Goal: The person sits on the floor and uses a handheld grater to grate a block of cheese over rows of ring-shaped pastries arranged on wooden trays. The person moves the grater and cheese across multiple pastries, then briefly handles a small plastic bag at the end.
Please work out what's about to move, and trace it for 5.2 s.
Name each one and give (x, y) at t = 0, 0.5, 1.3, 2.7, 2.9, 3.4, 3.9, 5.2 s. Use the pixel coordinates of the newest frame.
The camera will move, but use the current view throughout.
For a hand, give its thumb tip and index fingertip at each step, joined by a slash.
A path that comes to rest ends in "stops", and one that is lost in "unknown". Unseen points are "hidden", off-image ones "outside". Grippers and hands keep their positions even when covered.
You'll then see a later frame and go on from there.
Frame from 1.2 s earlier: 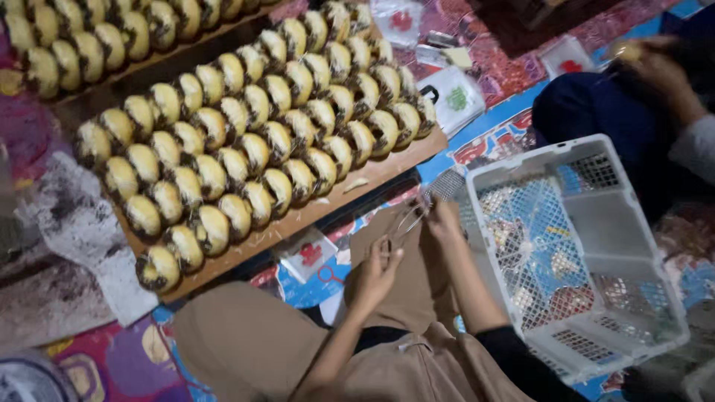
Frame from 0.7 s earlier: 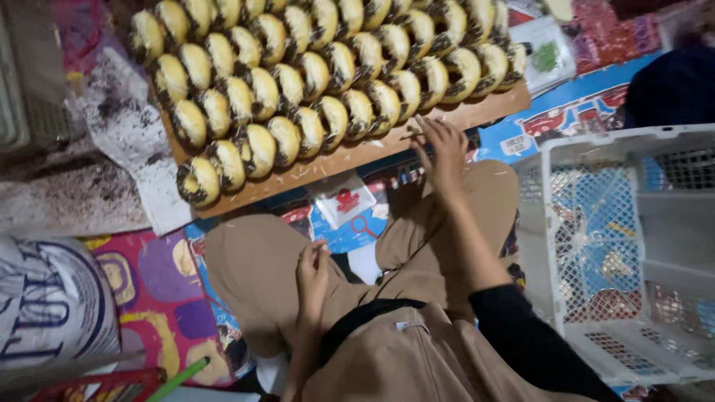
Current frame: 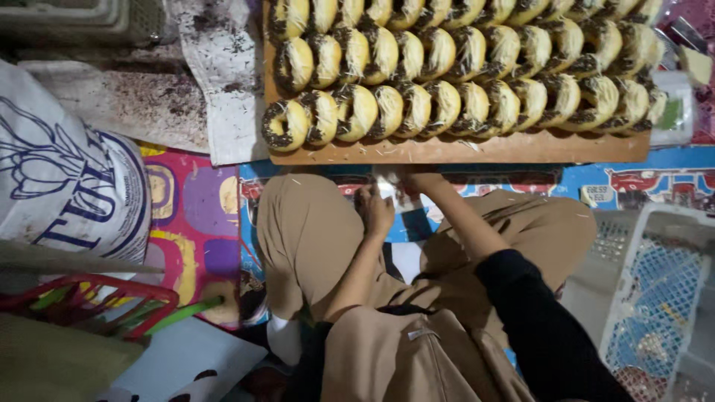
ring pastry with chocolate and cheese: (286, 125) (286, 125) (286, 125) (320, 160) (387, 194) (421, 222) (366, 263) hidden
small clear plastic bag with red logo: (388, 188) (401, 195) (241, 156) (305, 162) (378, 203) (424, 243) (365, 280) hidden
small clear plastic bag with red logo: hidden hidden (411, 188) (411, 188) (411, 188) (411, 188) (411, 188) (392, 183)
left hand: (391, 198)/(375, 181) (412, 196)/(409, 188) (201, 178)/(219, 144) (324, 185)/(334, 149) (354, 207)/(340, 180) (428, 301)/(426, 288) (338, 279)/(342, 279) (390, 175)/(377, 166)
right hand: (409, 191)/(408, 183) (425, 210)/(422, 205) (240, 226)/(221, 185) (364, 202)/(362, 175) (386, 212)/(384, 200) (461, 296)/(459, 273) (509, 202)/(508, 169) (410, 193)/(405, 179)

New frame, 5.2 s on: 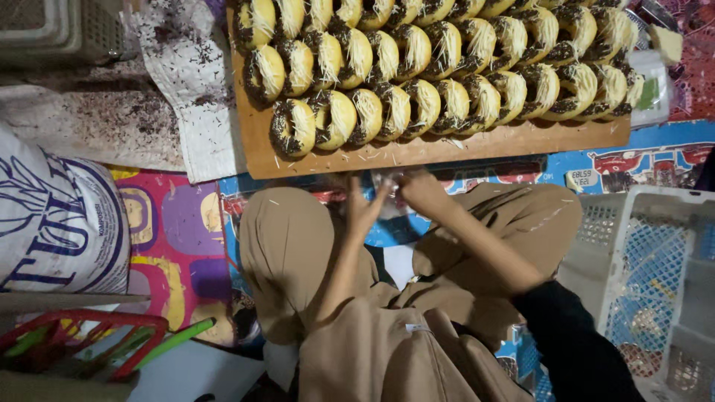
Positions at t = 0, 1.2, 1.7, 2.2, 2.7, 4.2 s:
ring pastry with chocolate and cheese: (293, 127) (294, 205) (365, 218) (426, 256) (374, 287) hidden
small clear plastic bag with red logo: (388, 190) (254, 193) (356, 214) (421, 254) (372, 286) hidden
small clear plastic bag with red logo: hidden hidden hidden hidden (422, 226) (422, 202)
left hand: (387, 183)/(372, 174) (212, 213)/(238, 172) (335, 226)/(324, 194) (421, 297)/(418, 291) (346, 268)/(351, 270) (438, 226)/(448, 214)
right hand: (406, 199)/(400, 184) (303, 231)/(315, 161) (368, 222)/(366, 185) (442, 290)/(439, 267) (494, 237)/(499, 192) (435, 231)/(427, 218)

